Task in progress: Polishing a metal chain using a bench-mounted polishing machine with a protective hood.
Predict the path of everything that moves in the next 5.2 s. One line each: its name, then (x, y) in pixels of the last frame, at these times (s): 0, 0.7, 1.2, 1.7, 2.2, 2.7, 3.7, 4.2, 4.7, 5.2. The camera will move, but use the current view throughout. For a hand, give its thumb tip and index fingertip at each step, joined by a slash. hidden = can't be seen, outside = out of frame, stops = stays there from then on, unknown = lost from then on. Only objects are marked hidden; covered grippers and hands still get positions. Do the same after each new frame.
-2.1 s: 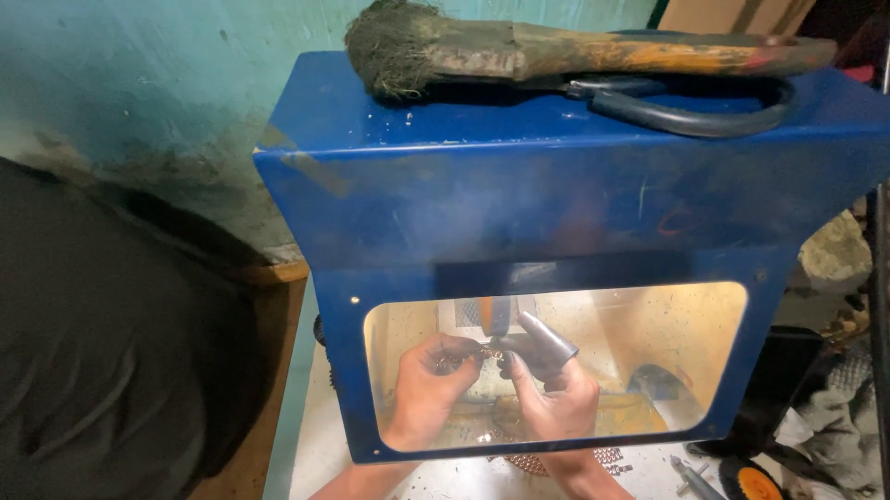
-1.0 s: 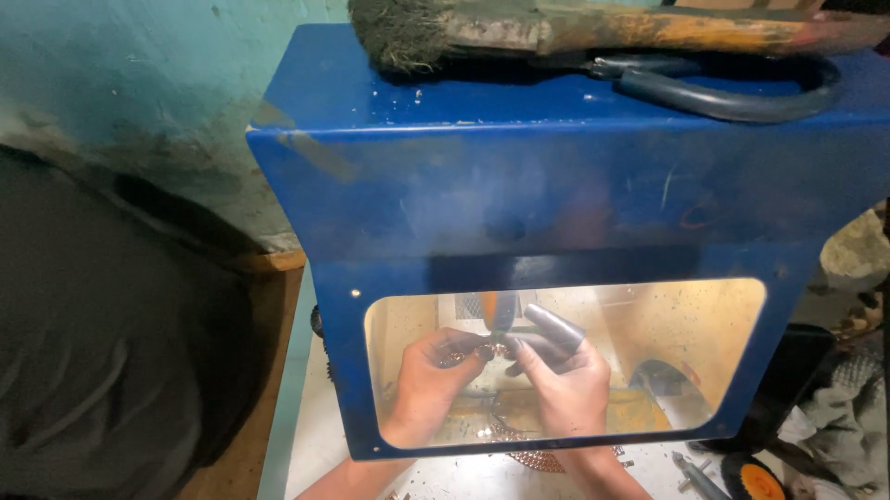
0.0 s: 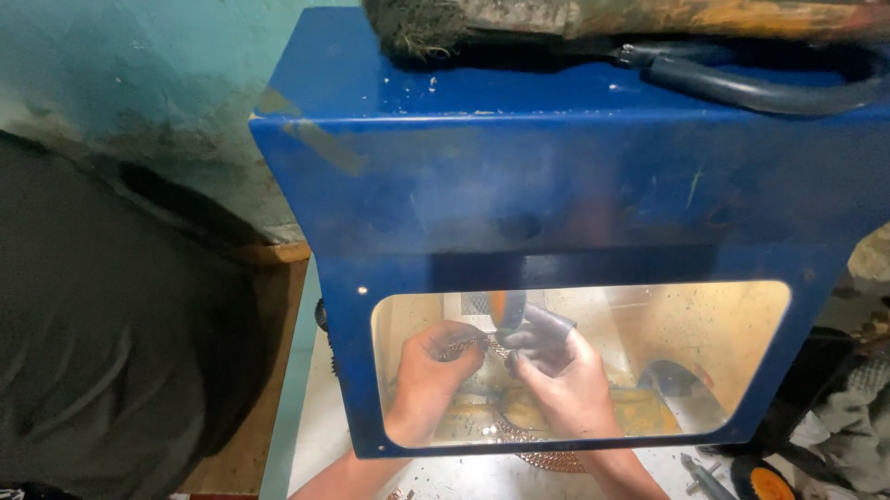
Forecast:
left hand: (484, 346)/(485, 334) (491, 333)/(490, 330) (491, 326)/(493, 322) (495, 343)/(492, 324) (499, 337)/(494, 331) (494, 330)/(494, 324) (499, 341)/(496, 335) (496, 330)/(493, 324) (495, 332)/(494, 324) (503, 350)/(501, 335)
right hand: (511, 356)/(525, 312) (507, 354)/(528, 311) (506, 357)/(533, 310) (507, 361)/(543, 307) (511, 353)/(543, 310) (503, 350)/(535, 304) (510, 361)/(549, 310) (505, 351)/(542, 305) (501, 348)/(540, 304) (514, 362)/(561, 312)

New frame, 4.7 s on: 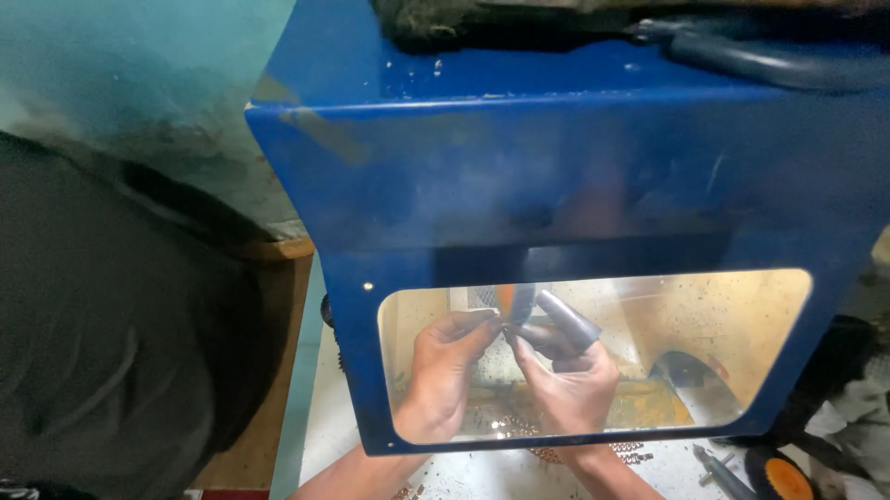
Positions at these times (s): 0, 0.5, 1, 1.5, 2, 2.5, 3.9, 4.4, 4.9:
left hand: (501, 321)/(500, 314) (510, 340)/(507, 324) (507, 320)/(505, 319) (501, 316)/(499, 314) (511, 339)/(505, 324) (505, 324)/(497, 318) (513, 340)/(505, 321) (512, 337)/(503, 326) (507, 322)/(503, 317)
right hand: (508, 338)/(546, 292) (522, 352)/(569, 300) (514, 343)/(559, 292) (508, 334)/(555, 285) (518, 348)/(573, 289) (512, 338)/(561, 285) (522, 352)/(572, 298) (517, 346)/(564, 300) (515, 329)/(551, 286)

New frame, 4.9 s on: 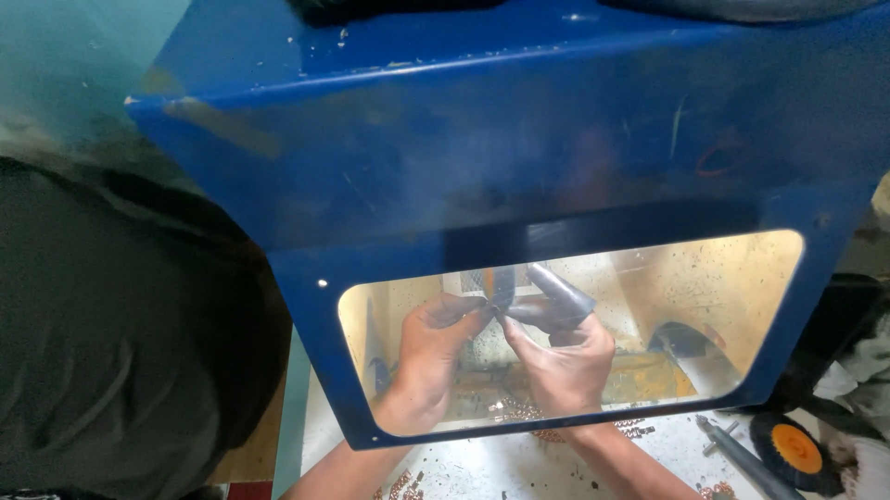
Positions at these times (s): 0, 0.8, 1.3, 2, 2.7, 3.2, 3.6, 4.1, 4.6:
metal link chain: (494, 310) (497, 308) (495, 316) (493, 308) (491, 308) (517, 313) (517, 318) (491, 345) (472, 342)
left hand: (493, 308)/(491, 302) (494, 309)/(493, 299) (493, 322)/(493, 315) (491, 312)/(491, 307) (486, 309)/(486, 305) (496, 345)/(503, 325) (486, 343)/(497, 332) (487, 323)/(482, 304) (463, 313)/(461, 288)
right hand: (502, 315)/(535, 267) (502, 315)/(539, 266) (500, 328)/(543, 277) (502, 315)/(513, 270) (500, 307)/(518, 265) (534, 296)/(545, 262) (526, 293)/(548, 264) (495, 315)/(528, 262) (542, 332)/(525, 307)

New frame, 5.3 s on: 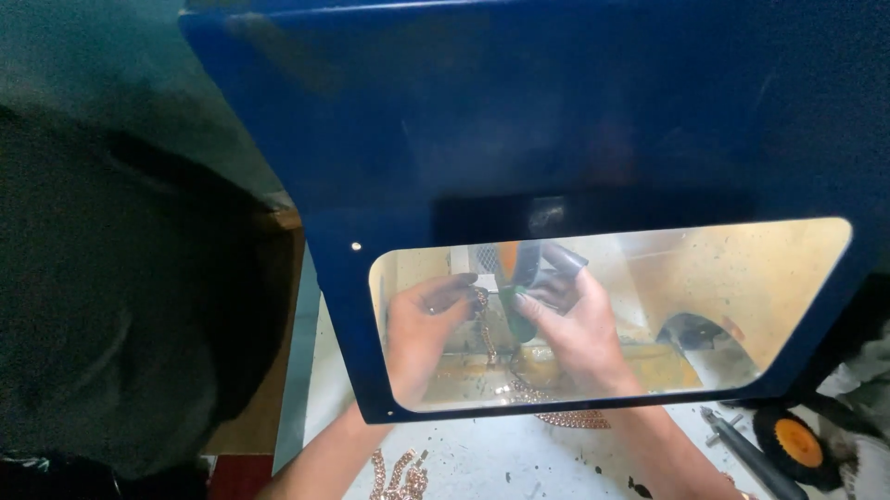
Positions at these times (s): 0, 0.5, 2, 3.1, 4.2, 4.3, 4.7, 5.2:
metal link chain: (484, 325) (487, 323) (505, 329) (506, 323) (511, 300) (514, 308) (514, 317) (516, 302)
green polishing compound bar: (517, 314) (517, 313) (518, 288) stops
left hand: (475, 299)/(465, 270) (475, 300)/(468, 276) (502, 336)/(499, 292) (500, 329)/(495, 280) (505, 311)/(492, 278) (506, 323)/(490, 286) (496, 331)/(500, 290) (501, 312)/(484, 269)
right hand: (513, 299)/(549, 244) (519, 304)/(555, 248) (513, 338)/(532, 273) (513, 338)/(508, 329) (511, 301)/(511, 313) (516, 308)/(514, 315) (518, 324)/(503, 321) (525, 304)/(519, 311)

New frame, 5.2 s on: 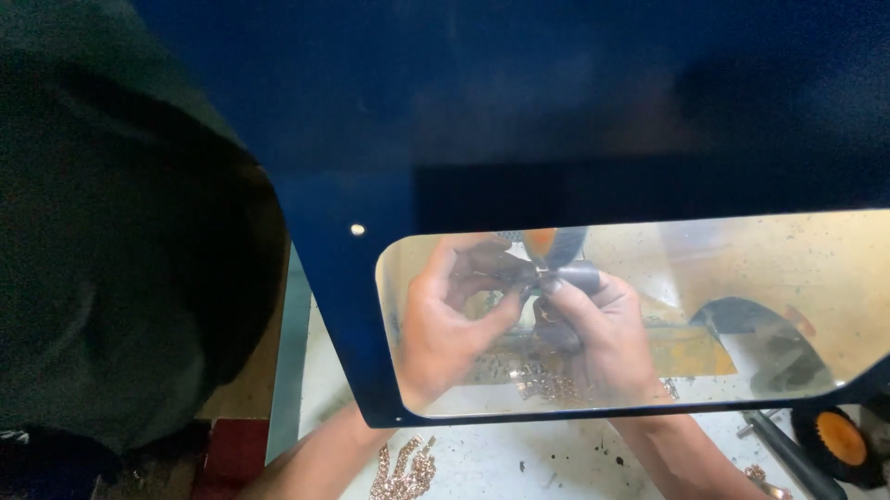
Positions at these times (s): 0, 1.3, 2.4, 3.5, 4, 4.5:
metal link chain: (541, 281) (538, 285) (523, 296) (532, 278) stops
left hand: (525, 293)/(506, 242) (526, 290)/(494, 261) (508, 288)/(503, 245) (512, 274)/(510, 248) (511, 273)/(512, 248) (517, 279)/(519, 257)
right hand: (548, 281)/(541, 288) (530, 279)/(524, 289) (526, 297)/(507, 285) (518, 287)/(515, 285) (517, 292)/(512, 295) (534, 285)/(509, 299)

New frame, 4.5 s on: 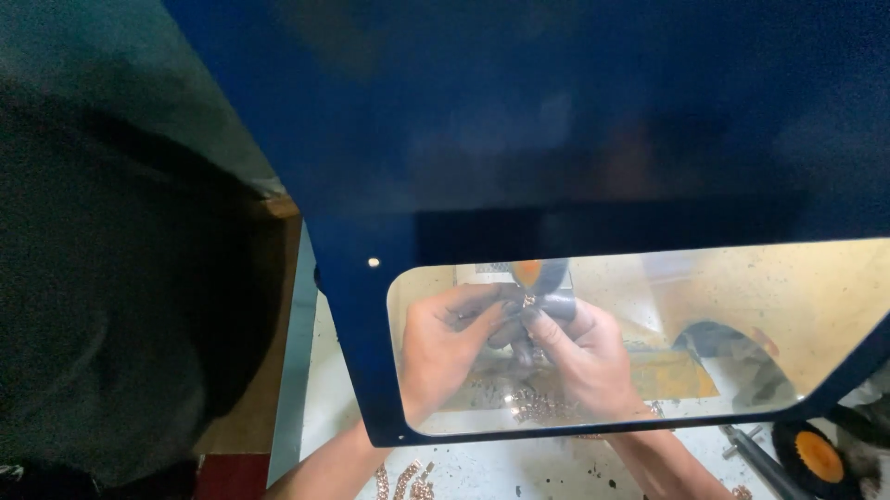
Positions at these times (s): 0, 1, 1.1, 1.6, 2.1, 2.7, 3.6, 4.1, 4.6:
left hand: (510, 306)/(512, 286) (514, 299)/(514, 284) (512, 298)/(509, 284) (510, 298)/(509, 282) (511, 296)/(509, 279) (506, 293)/(509, 277) (491, 282)/(488, 265) (507, 293)/(502, 272) (493, 279)/(487, 264)
right hand: (526, 311)/(504, 324) (530, 298)/(504, 332) (529, 299)/(508, 327) (533, 301)/(512, 323) (530, 310)/(516, 330) (529, 308)/(531, 342) (509, 286)/(506, 321) (525, 306)/(519, 334) (524, 289)/(505, 319)

